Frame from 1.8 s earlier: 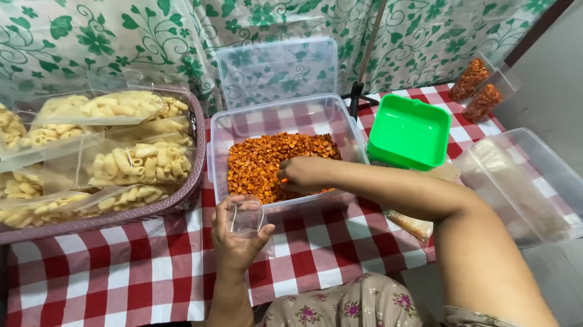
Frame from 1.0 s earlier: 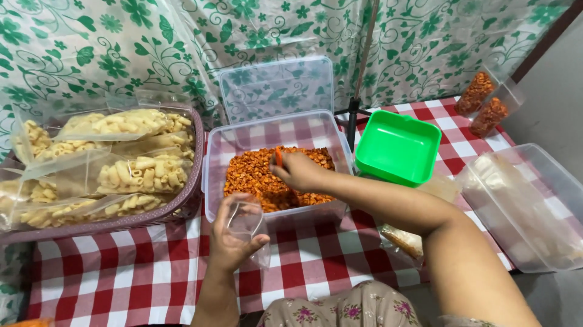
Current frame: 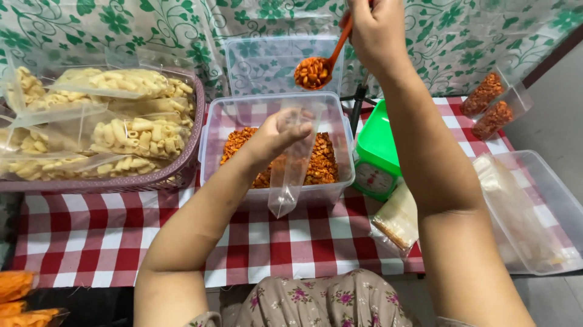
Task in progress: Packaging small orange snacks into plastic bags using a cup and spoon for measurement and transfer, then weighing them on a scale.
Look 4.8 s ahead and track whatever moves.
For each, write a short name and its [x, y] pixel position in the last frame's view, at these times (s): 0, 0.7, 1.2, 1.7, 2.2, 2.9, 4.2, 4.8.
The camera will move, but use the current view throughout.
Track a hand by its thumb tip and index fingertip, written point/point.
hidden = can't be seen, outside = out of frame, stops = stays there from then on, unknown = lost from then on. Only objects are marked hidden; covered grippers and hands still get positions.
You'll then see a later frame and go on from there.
small clear plastic bag: [290, 163] [286, 141] [233, 126] [233, 154] [229, 151] [230, 153] [231, 153] [223, 145]
orange plastic spoon: [332, 58] [291, 81] [286, 86] [285, 123] [290, 144] hidden [250, 154] hidden
left hand: [312, 127]/[314, 119] [298, 101]/[290, 84] [246, 102]/[217, 78] [259, 151]/[228, 122] [257, 155]/[227, 125] [257, 155]/[227, 125] [257, 152]/[230, 128] [251, 147]/[221, 123]
right hand: outside/[348, 22] [283, 106]/[269, 102] [294, 94]/[284, 85] [279, 144]/[277, 143] [278, 165]/[277, 165] [257, 165]/[262, 163] [255, 163]/[256, 157] [253, 164]/[254, 157]

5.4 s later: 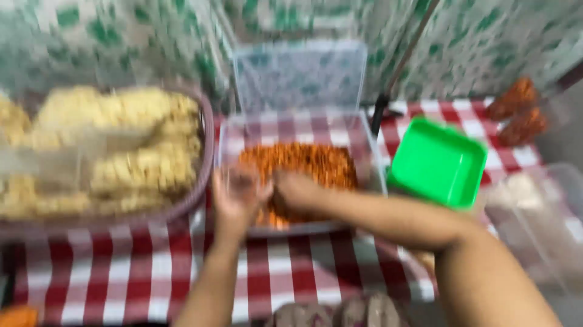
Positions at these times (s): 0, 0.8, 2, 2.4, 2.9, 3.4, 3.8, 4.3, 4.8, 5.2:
orange plastic spoon: hidden [276, 168] hidden hidden hidden hidden [273, 166] [274, 167] [289, 147] [299, 149]
left hand: [219, 170]/[228, 176] [274, 187]/[238, 169] [279, 188]/[240, 163] [279, 188]/[244, 165] [280, 188]/[248, 163] [280, 192]/[247, 165] [282, 193]/[248, 165] [282, 193]/[248, 166] [275, 188]/[243, 162] [270, 189]/[241, 164]
right hand: [277, 203]/[281, 198] [274, 178]/[281, 175] [272, 181]/[280, 177] [271, 180]/[275, 175] [272, 180]/[273, 176] [274, 174]/[275, 170] [273, 175]/[275, 172] [274, 172]/[277, 172] [279, 153]/[288, 163] [288, 135]/[289, 149]

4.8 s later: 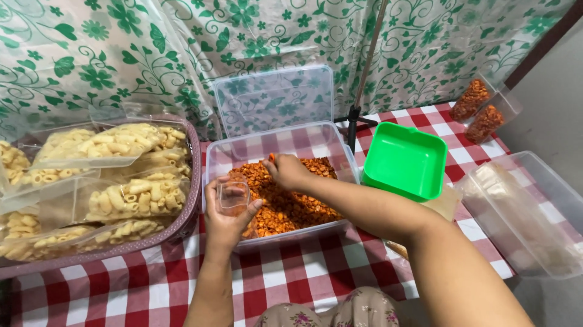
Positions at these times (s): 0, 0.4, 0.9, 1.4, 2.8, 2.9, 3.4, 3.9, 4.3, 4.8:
small clear plastic bag: [234, 202] [235, 204] [257, 196] [283, 196] [233, 202] stops
orange plastic spoon: [272, 161] [282, 162] [319, 125] [287, 142] [296, 183] hidden hidden hidden hidden [249, 190]
left hand: [260, 198]/[227, 177] [254, 198]/[223, 177] [276, 183]/[257, 160] [308, 176]/[283, 146] [264, 206]/[231, 181] [262, 203]/[233, 181] [262, 203]/[237, 184] [261, 203]/[236, 185] [262, 204]/[237, 184] [257, 205]/[233, 187]
right hand: [263, 168]/[274, 177] [270, 149]/[273, 163] [319, 81]/[317, 91] [274, 139]/[270, 132] [270, 198]/[267, 198] [266, 196]/[269, 195] [253, 192]/[261, 190] [250, 196]/[257, 195] stops

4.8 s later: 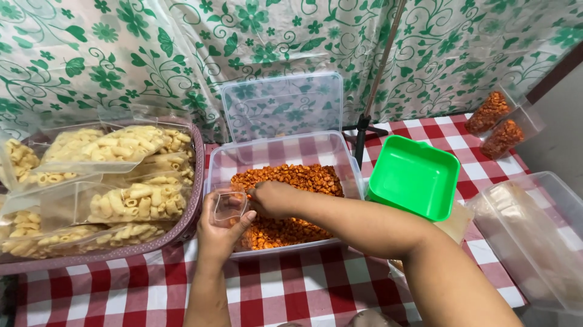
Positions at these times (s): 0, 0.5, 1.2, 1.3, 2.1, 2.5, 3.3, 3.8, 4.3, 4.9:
small clear plastic bag: [231, 212] [230, 212] [232, 211] [232, 212] [231, 214] [234, 217] [286, 219] [273, 226] [234, 216] [238, 217]
orange plastic spoon: [250, 196] hidden hidden hidden [280, 183] [286, 177] [317, 150] [279, 197] [285, 196] hidden
left hand: [255, 214]/[232, 194] [258, 211]/[232, 191] [256, 210]/[231, 193] [255, 210]/[230, 194] [257, 212]/[230, 196] [257, 211]/[231, 193] [319, 211]/[294, 177] [289, 194]/[273, 173] [261, 212]/[234, 195] [263, 215]/[233, 195]
right hand: [249, 205]/[258, 202] [254, 201]/[261, 199] [254, 197]/[265, 196] [254, 196]/[265, 194] [264, 173]/[273, 179] [276, 148]/[278, 161] [311, 113]/[311, 124] [266, 242]/[258, 228] [276, 171]/[277, 170] [270, 200]/[278, 204]

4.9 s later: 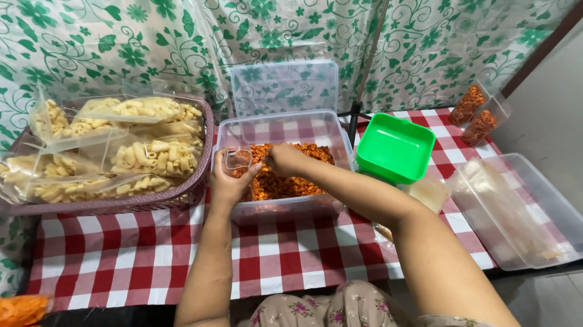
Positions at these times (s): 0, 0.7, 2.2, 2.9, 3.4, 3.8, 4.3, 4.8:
orange plastic spoon: hidden hidden [268, 141] [267, 140] [267, 140] [268, 140] [269, 143] [280, 147]
right hand: [267, 163]/[274, 168] [263, 169]/[267, 170] [259, 135]/[262, 138] [259, 137]/[262, 139] [260, 139]/[262, 140] [260, 138]/[263, 139] [261, 145]/[265, 144] [269, 136]/[273, 134]

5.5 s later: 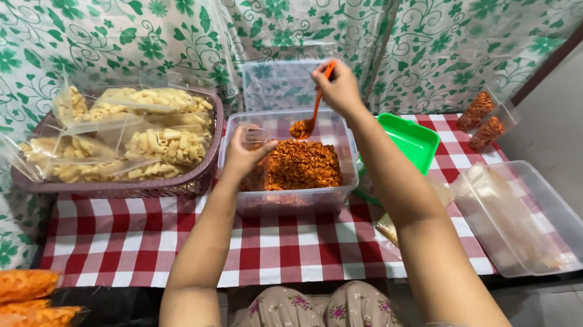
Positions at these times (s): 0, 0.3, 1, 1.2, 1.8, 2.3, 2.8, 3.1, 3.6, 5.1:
small clear plastic bag: [256, 156] [279, 159] [282, 151] [271, 154] [243, 164] [247, 165] [242, 163] [251, 159] [283, 159] [255, 148]
orange plastic spoon: [316, 105] [327, 76] [287, 121] [288, 102] [287, 156] [290, 169] [297, 160] [300, 150] [333, 90] hidden
left hand: [278, 145]/[258, 130] [304, 142]/[289, 127] [284, 128]/[290, 132] [280, 140]/[278, 129] [265, 159]/[241, 146] [264, 158]/[242, 146] [260, 156]/[238, 144] [270, 152]/[246, 139] [308, 149]/[287, 133] [272, 138]/[241, 121]
right hand: [314, 74]/[317, 73] [327, 37]/[331, 40] [277, 157]/[269, 157] [284, 137]/[274, 134] [286, 151]/[288, 152] [277, 157]/[276, 156] [288, 145]/[290, 146] [303, 120]/[301, 121] [347, 49]/[346, 66] [306, 191]/[306, 189]

